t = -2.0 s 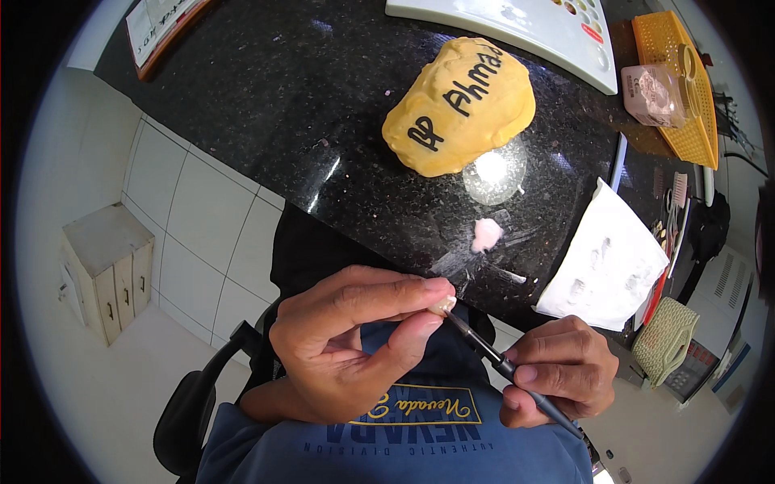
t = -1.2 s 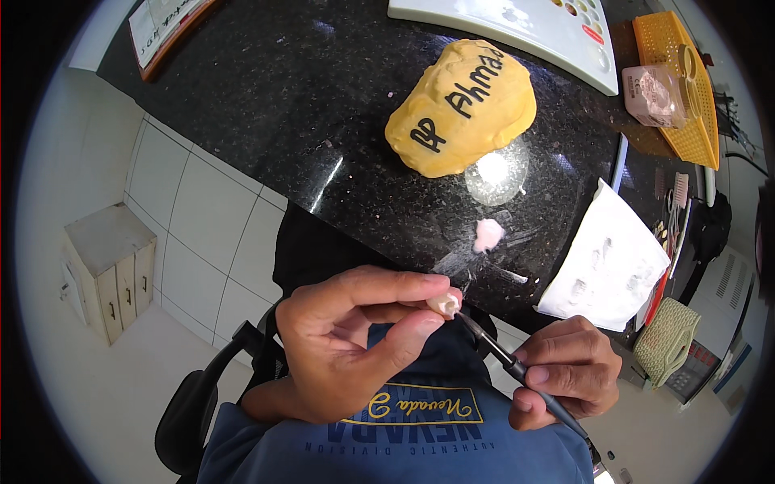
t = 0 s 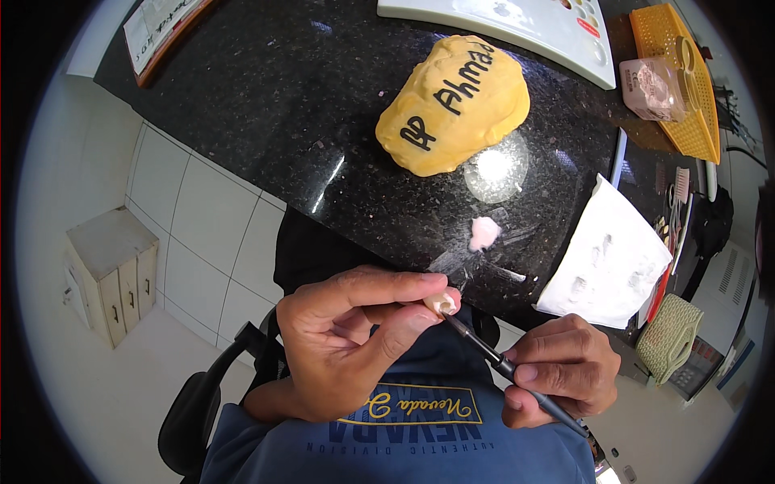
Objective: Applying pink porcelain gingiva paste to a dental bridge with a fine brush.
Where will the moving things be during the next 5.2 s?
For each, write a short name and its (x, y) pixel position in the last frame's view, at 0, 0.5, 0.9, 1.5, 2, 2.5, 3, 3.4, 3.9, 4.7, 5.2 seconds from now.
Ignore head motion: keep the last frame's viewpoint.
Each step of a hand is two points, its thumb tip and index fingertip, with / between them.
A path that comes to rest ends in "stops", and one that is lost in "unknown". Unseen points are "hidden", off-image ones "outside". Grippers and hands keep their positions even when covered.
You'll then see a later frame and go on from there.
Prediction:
black fine-tipped brush: (507, 369) (508, 370) (508, 368) (633, 362) (532, 335) (529, 334) (528, 367) (512, 372) (516, 373) (511, 370) (598, 322)
right hand: (494, 393)/(522, 376) (495, 398)/(520, 376) (494, 399)/(519, 378) (581, 423)/(599, 343) (502, 329)/(538, 320) (496, 331)/(534, 320) (499, 403)/(532, 382) (492, 400)/(523, 379) (493, 402)/(525, 380) (494, 403)/(525, 380) (513, 344)/(559, 290)

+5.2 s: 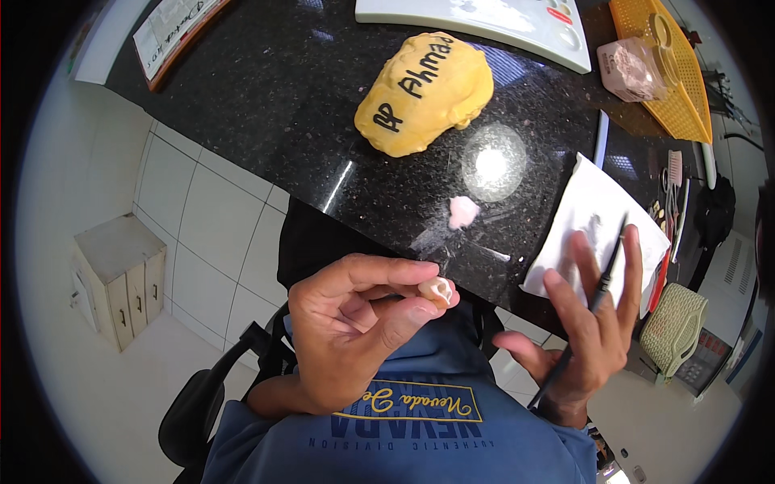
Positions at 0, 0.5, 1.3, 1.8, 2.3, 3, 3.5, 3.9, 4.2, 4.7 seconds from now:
small ceramic dental bridge: (436, 290) (492, 319) (479, 309) (470, 301) (441, 289) (427, 281) (428, 281) (434, 280) stops
black fine-tipped brush: (593, 307) (629, 338) (636, 351) (614, 341) (591, 345) (524, 318) (521, 317) (519, 353) (511, 352) (507, 353)
stained white paper tissue: (598, 232) (612, 262) (606, 282) (587, 285) (598, 254) stops
left hand: (423, 294)/(425, 265) (481, 323)/(481, 290) (542, 332)/(539, 299) (456, 313)/(455, 271) (430, 299)/(429, 261) (414, 289)/(414, 253) (411, 285)/(416, 251) (417, 287)/(423, 251) stops
right hand: (508, 333)/(552, 275) (587, 308)/(602, 306) (584, 370)/(596, 345) (583, 340)/(593, 317) (597, 402)/(588, 318) (484, 307)/(523, 297) (484, 310)/(523, 298) (486, 373)/(521, 352) (479, 369)/(518, 350) (478, 369)/(514, 352)

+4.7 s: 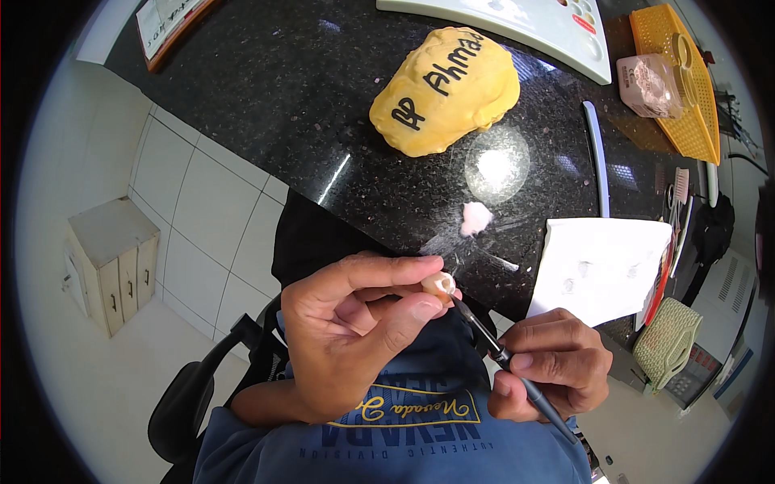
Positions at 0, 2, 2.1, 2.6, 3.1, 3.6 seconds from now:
small ceramic dental bridge: (438, 286) (440, 286) (440, 286) (443, 287) (432, 286) (420, 278)
black fine-tipped brush: (507, 362) (513, 360) (511, 360) (507, 360) (552, 338) (524, 328)
left hand: (419, 292)/(429, 259) (421, 297)/(430, 260) (418, 295)/(431, 259) (419, 295)/(432, 260) (415, 294)/(420, 255) (406, 292)/(405, 246)
right hand: (477, 377)/(515, 362) (481, 376)/(523, 358) (480, 374)/(519, 358) (475, 380)/(516, 361) (516, 352)/(552, 336) (495, 322)/(534, 315)

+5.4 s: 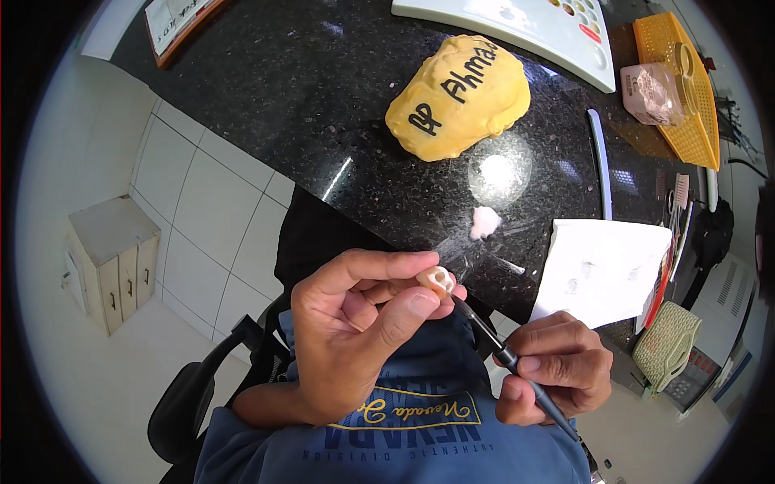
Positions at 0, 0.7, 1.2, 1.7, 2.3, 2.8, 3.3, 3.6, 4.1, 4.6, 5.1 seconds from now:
small ceramic dental bridge: (437, 281) (434, 282) (436, 283) (437, 283) (424, 292) (440, 306) (452, 296) (407, 277) (378, 264) (376, 283) (432, 279)
black fine-tipped brush: (510, 361) (509, 361) (510, 361) (514, 360) (596, 342) (591, 339) (611, 355) hidden hidden hidden (610, 377)
left hand: (420, 292)/(424, 253) (419, 294)/(422, 253) (418, 293)/(423, 255) (420, 291)/(426, 256) (413, 302)/(415, 263) (421, 308)/(433, 278) (433, 301)/(448, 274) (400, 280)/(406, 258) (370, 276)/(373, 237) (365, 296)/(375, 249) (418, 293)/(435, 262)
right hand: (486, 376)/(521, 364) (486, 376)/(521, 363) (485, 377)/(521, 365) (486, 374)/(523, 364) (545, 373)/(594, 356) (508, 374)/(552, 325) (587, 354)/(627, 335) unknown

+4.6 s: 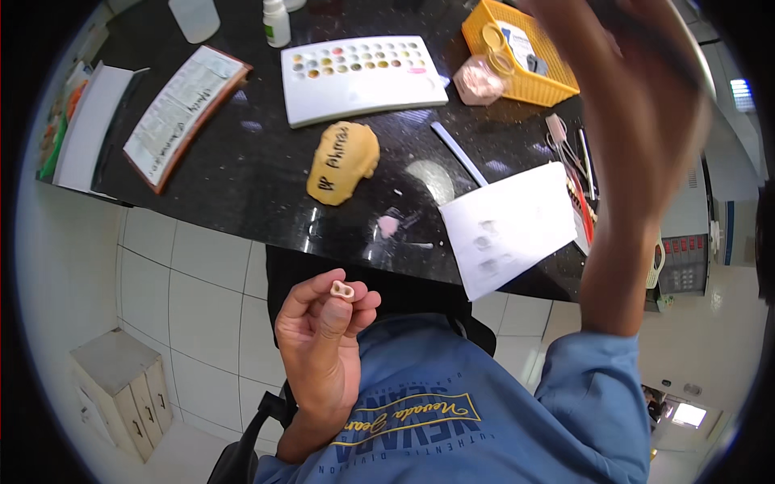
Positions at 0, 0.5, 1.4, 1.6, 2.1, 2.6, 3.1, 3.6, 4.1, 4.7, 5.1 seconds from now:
small ceramic dental bridge: (343, 290) (380, 281) (386, 284) (387, 283) (388, 283) (391, 282) stops
black fine-tipped brush: (642, 34) (557, 293) (454, 318) (453, 318) (453, 318) (455, 318) (462, 319) (461, 319) (460, 319) (462, 317) (456, 320)
left hand: (338, 299)/(335, 271) (374, 292)/(379, 271) (378, 295)/(382, 269) (381, 296)/(384, 269) (383, 295)/(387, 270) (385, 294)/(386, 269) (387, 296)/(388, 269) (394, 298)/(381, 276) (394, 297)/(381, 275) (389, 298)/(387, 272) (386, 299)/(389, 273)
right hand: outside (544, 297)/(556, 276) (441, 335)/(468, 318) (441, 335)/(467, 318) (441, 338)/(467, 318) stops

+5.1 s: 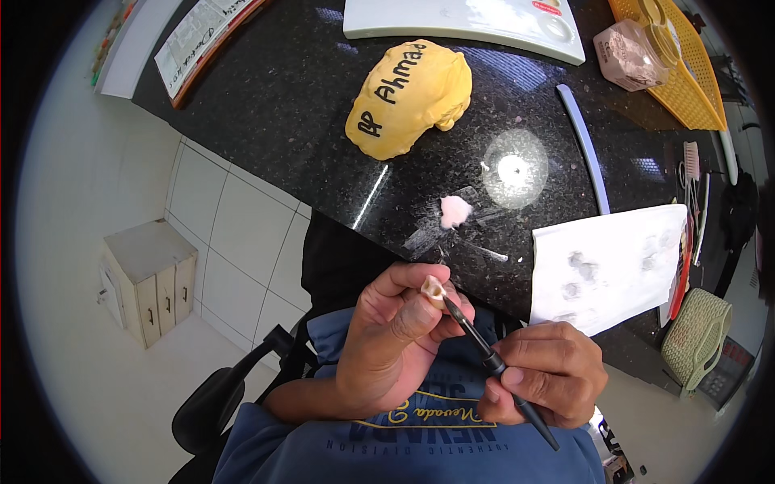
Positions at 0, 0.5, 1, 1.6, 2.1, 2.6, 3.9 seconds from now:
small ceramic dental bridge: (434, 290) (438, 291) (474, 328) (543, 320) (546, 318) (476, 310) (408, 278)
black fine-tipped brush: (496, 365) (512, 374) (603, 344) (613, 365) (626, 367) (616, 355) (530, 322)
stained white paper tissue: (607, 267) (607, 267) (614, 280) (619, 292) (622, 290) (576, 315) (598, 260)
left hand: (420, 303)/(437, 268) (422, 302)/(440, 268) (471, 334)/(465, 306) (530, 343)/(533, 301) (534, 341)/(533, 300) (467, 313)/(468, 283) (414, 292)/(392, 254)
right hand: (472, 387)/(510, 372) (489, 400)/(532, 382) (565, 330)/(572, 302) (568, 335)/(593, 304) (590, 339)/(616, 300) (565, 355)/(598, 303) (501, 307)/(539, 300)

